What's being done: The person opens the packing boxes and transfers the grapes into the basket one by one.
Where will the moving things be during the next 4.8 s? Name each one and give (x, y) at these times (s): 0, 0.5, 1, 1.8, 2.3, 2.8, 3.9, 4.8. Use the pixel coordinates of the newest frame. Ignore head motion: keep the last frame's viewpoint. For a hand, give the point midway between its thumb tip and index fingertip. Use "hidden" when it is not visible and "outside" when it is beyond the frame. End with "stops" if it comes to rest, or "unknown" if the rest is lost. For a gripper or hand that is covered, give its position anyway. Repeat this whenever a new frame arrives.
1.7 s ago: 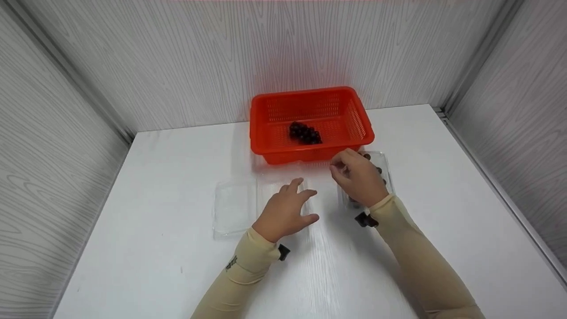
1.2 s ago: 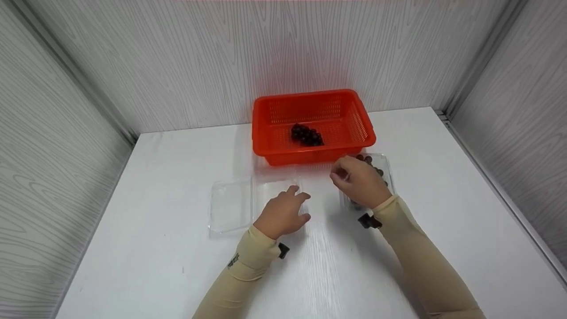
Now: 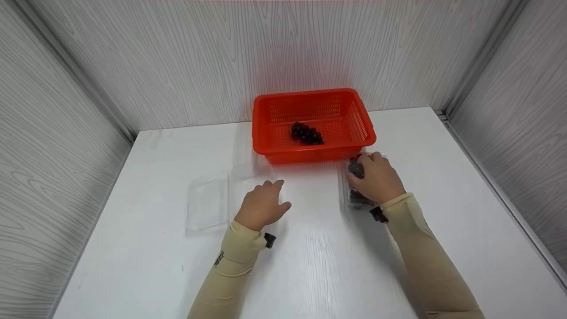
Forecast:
clear plastic clamshell box: (366, 182) (366, 182) (352, 185) (328, 188) (309, 191) stops
large bunch of dark grapes: (364, 180) (363, 179) (348, 182) (326, 183) (309, 186) stops
left hand: (282, 189) (282, 181) (292, 183) (292, 186) (300, 192) (301, 196) (303, 197) (305, 199)
right hand: (350, 165) (349, 175) (336, 180) (336, 179) (316, 191) (326, 198) (319, 205) (319, 207)

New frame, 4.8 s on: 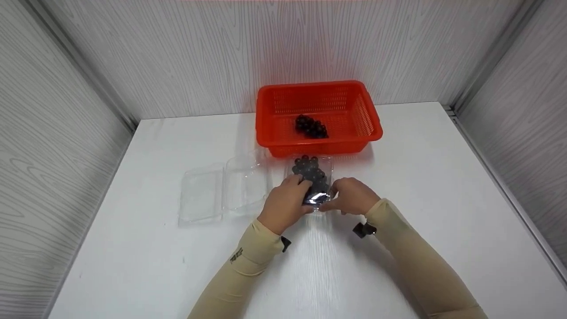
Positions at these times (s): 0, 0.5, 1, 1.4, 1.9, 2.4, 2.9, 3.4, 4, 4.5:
right hand: (322, 202) (322, 202) (331, 185) (338, 188) (334, 189) (325, 192) stops

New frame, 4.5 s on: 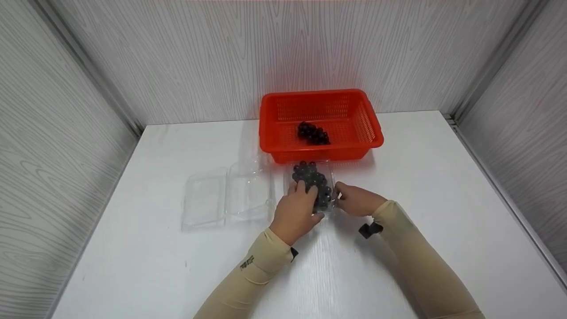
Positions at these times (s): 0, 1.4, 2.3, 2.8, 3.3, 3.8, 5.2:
left hand: (315, 198) (311, 196) (309, 193) (305, 186) (313, 193) (313, 191) (339, 191)

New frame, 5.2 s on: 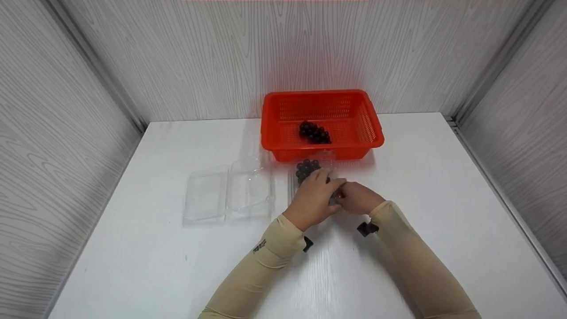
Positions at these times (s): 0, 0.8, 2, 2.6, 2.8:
clear plastic clamshell box: (313, 183) (314, 184) (300, 187) (294, 188) (294, 188)
left hand: (339, 190) (332, 187) (270, 171) (254, 174) (253, 175)

